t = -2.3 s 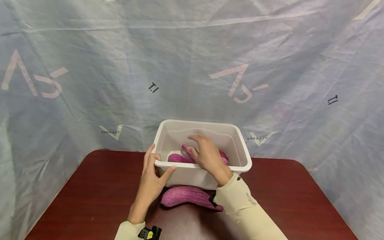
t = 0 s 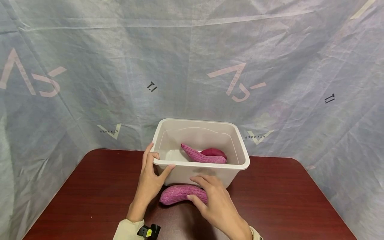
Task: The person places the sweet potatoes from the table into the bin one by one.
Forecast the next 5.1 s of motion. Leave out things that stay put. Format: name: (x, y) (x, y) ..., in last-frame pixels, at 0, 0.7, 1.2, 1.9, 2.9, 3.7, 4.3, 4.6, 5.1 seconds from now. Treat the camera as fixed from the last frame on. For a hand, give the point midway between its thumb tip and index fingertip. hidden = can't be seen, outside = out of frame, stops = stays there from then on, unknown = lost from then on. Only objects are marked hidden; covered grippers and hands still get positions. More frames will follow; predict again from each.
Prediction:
large curved pink-purple streaked sweet potato: (188, 193) (188, 193) (188, 193) (188, 192) (186, 193) (189, 190) (191, 181) (195, 169) (196, 148)
right hand: (190, 189) (192, 193) (195, 193) (195, 194) (194, 193) (201, 191) (203, 181) (206, 171) (208, 151)

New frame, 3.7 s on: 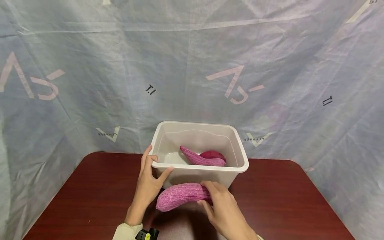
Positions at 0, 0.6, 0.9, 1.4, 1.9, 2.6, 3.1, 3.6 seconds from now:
large curved pink-purple streaked sweet potato: (188, 193) (189, 183) (193, 172) (195, 150) (191, 143) (187, 141) (186, 162) (186, 162)
right hand: (200, 194) (202, 184) (205, 173) (206, 153) (201, 145) (196, 144) (197, 143) (200, 148)

